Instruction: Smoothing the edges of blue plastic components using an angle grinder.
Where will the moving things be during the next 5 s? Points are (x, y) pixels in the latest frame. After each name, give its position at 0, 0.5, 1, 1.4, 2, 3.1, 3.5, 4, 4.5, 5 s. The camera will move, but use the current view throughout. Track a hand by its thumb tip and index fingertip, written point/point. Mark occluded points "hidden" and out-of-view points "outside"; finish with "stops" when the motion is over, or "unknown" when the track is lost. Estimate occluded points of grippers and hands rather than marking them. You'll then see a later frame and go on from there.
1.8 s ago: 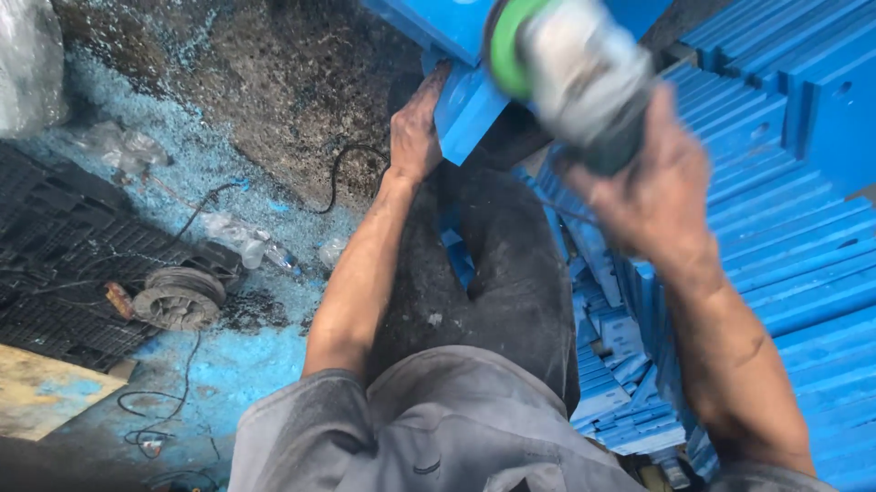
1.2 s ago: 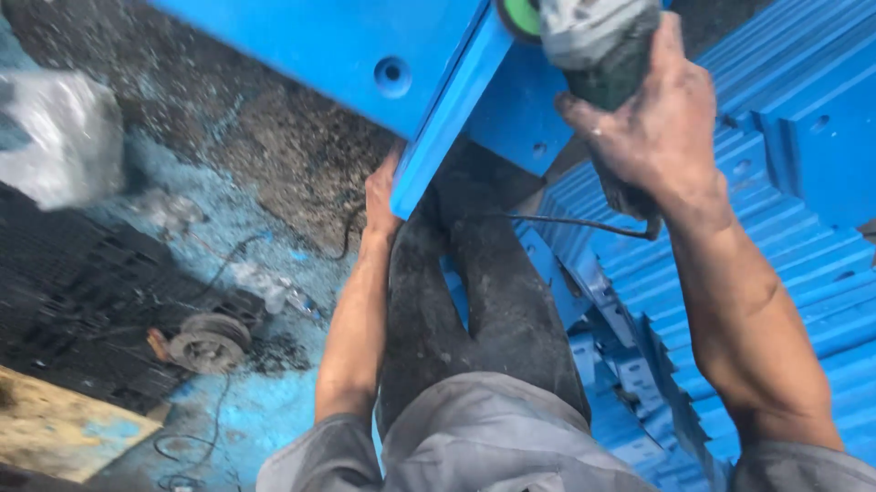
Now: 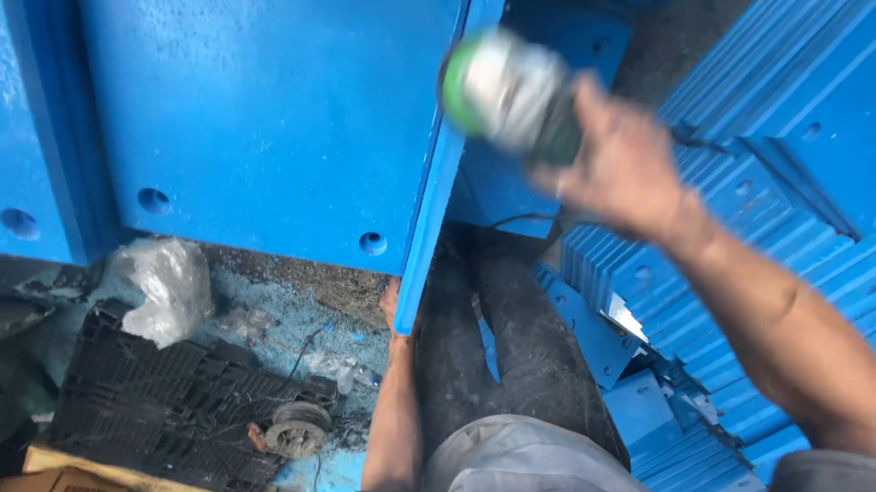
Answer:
angle grinder with green disc: (531, 109) (533, 105) (479, 285) (527, 92) (587, 101) (610, 291) (609, 284) (576, 297) (447, 341) (482, 205)
blue plastic panel with corner holes: (441, 157) (449, 159) (446, 164) (426, 163) (428, 157) (363, 226) (388, 177) (391, 210) (410, 221) (416, 208)
left hand: (417, 283)/(407, 273) (418, 283)/(410, 270) (412, 289)/(406, 275) (407, 287)/(402, 275) (412, 278)/(404, 272) (371, 330)/(355, 317) (391, 240)/(358, 202) (375, 289)/(360, 271) (386, 283)/(370, 261) (392, 289)/(376, 273)
right hand: (534, 169)/(573, 94) (536, 153)/(566, 70) (497, 312)/(499, 230) (507, 133)/(520, 74) (540, 71)/(575, 105) (593, 319)/(608, 280) (590, 313)/(610, 274) (562, 332)/(580, 280) (463, 381)/(461, 319) (466, 254)/(495, 194)

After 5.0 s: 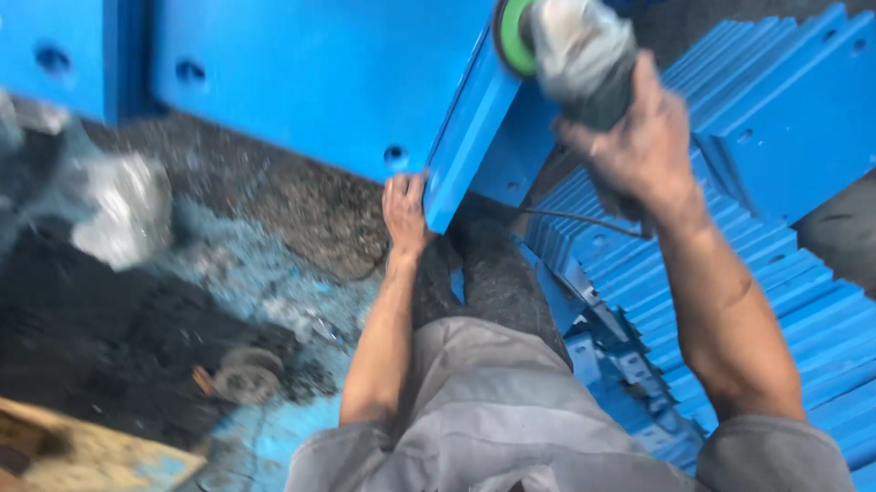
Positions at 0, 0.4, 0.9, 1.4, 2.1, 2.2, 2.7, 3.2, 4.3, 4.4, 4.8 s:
angle grinder with green disc: (591, 75) (564, 100) (607, 21) (650, 113) (597, 253) (647, 258) (693, 266) (660, 254) (542, 181) (558, 161) (530, 210)
blue plastic panel with corner holes: (479, 109) (493, 72) (484, 74) (474, 100) (449, 104) (463, 94) (520, 69) (457, 170) (485, 132) (479, 149) (512, 108)
left hand: (437, 193)/(425, 172) (435, 186)/(426, 166) (431, 179)/(424, 165) (427, 189)/(418, 180) (436, 167)/(424, 143) (437, 177)/(434, 160) (527, 82)/(510, 75) (413, 283)/(386, 268) (456, 196)/(442, 172) (455, 194)/(442, 172) (459, 195)/(448, 174)
right hand: (558, 130)/(610, 64) (546, 166)/(592, 86) (573, 86)/(625, 1) (608, 72)/(598, 43) (580, 292)/(612, 232) (619, 289)/(660, 233) (669, 292)/(694, 253) (644, 278)/(656, 238) (539, 225)/(562, 175) (543, 205)/(573, 158) (539, 245)/(555, 183)

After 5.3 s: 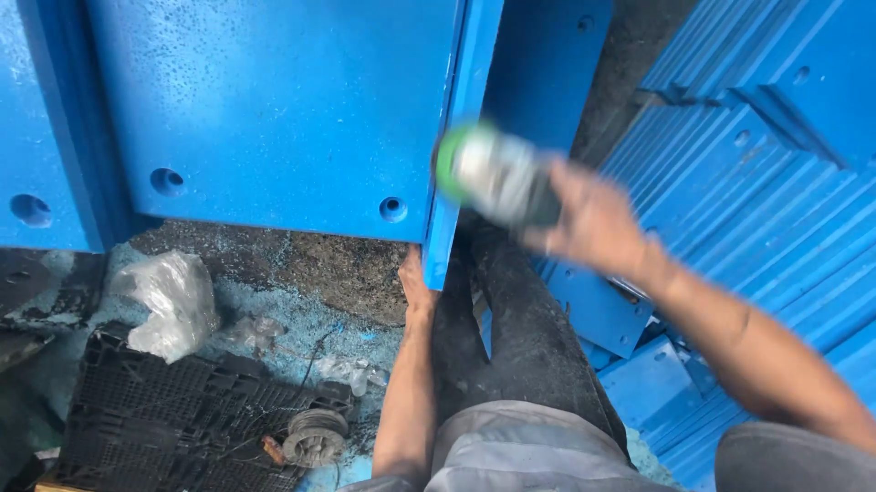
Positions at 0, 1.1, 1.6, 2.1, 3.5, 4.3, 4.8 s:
angle grinder with green disc: (509, 186) hidden (464, 248) (600, 127) (634, 331) (461, 433) (387, 425)
blue plastic panel with corner holes: (465, 109) (447, 97) (407, 113) (401, 166) (478, 126) (389, 299) (369, 292)
left hand: (434, 252)/(422, 236) (433, 244)/(421, 235) (414, 255)/(401, 241) (400, 261)/(390, 249) (468, 196)/(440, 171) (385, 345)/(359, 324) (370, 345)/(338, 316)

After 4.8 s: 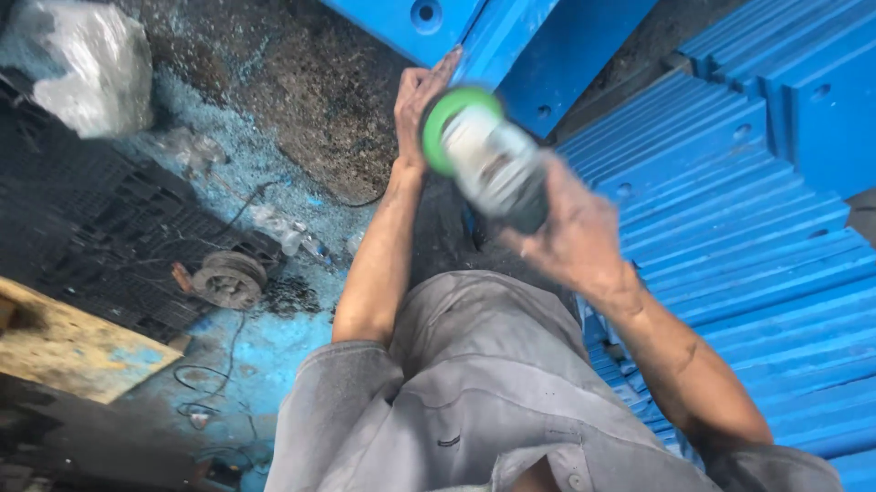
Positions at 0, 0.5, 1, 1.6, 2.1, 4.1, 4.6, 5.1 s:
angle grinder with green disc: (500, 171) outside (613, 45) outside outside hidden hidden (717, 150)
blue plastic panel with corner holes: (504, 34) outside outside outside outside outside outside (538, 82)
left hand: (471, 110)/(457, 50) (473, 91)/(473, 45) (477, 87)/(480, 39) (476, 81)/(484, 34) (470, 83)/(473, 33) outside outside (436, 153)/(425, 153)
right hand: (501, 231)/(532, 153) outside (597, 129)/(659, 11) outside (632, 50)/outside unknown

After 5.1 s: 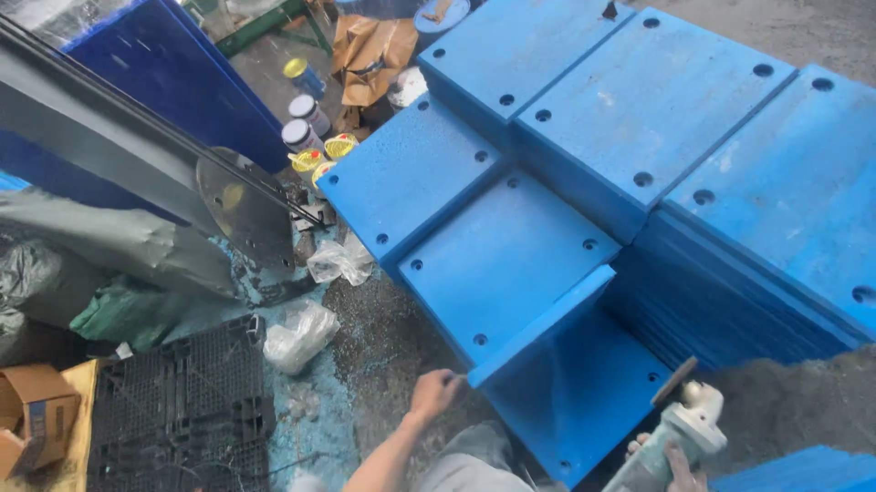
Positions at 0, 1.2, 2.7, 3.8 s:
angle grinder with green disc: (680, 437) (526, 324) (642, 263) (707, 328)
blue plastic panel with corner holes: (541, 348) (541, 348) (586, 231) (580, 269)
left hand: (458, 377)/(451, 375) outside (594, 245)/(578, 234) (575, 281)/(560, 260)
right hand: (665, 442)/(659, 431) (516, 334)/(524, 314) (646, 256)/(633, 260) (713, 343)/(687, 316)

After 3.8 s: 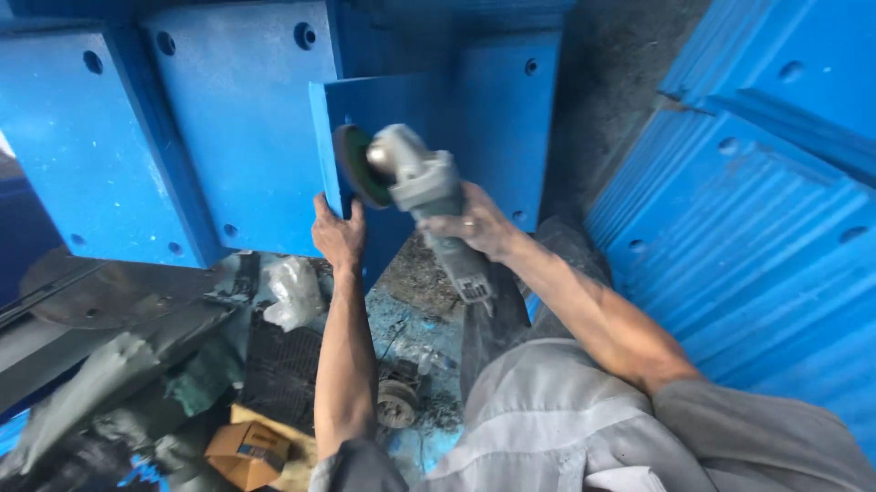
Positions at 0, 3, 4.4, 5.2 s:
angle grinder with green disc: (431, 202) (608, 276) (541, 321) (627, 347)
blue plastic panel with corner holes: (376, 157) (410, 253) (338, 302) (424, 229)
left hand: (355, 198)/(324, 192) (363, 253)/(377, 241) (376, 329)/(372, 326) (395, 289)/(403, 284)
right hand: (431, 229)/(418, 194) (608, 271)/(604, 258) (544, 323)/(540, 298) (619, 355)/(626, 323)

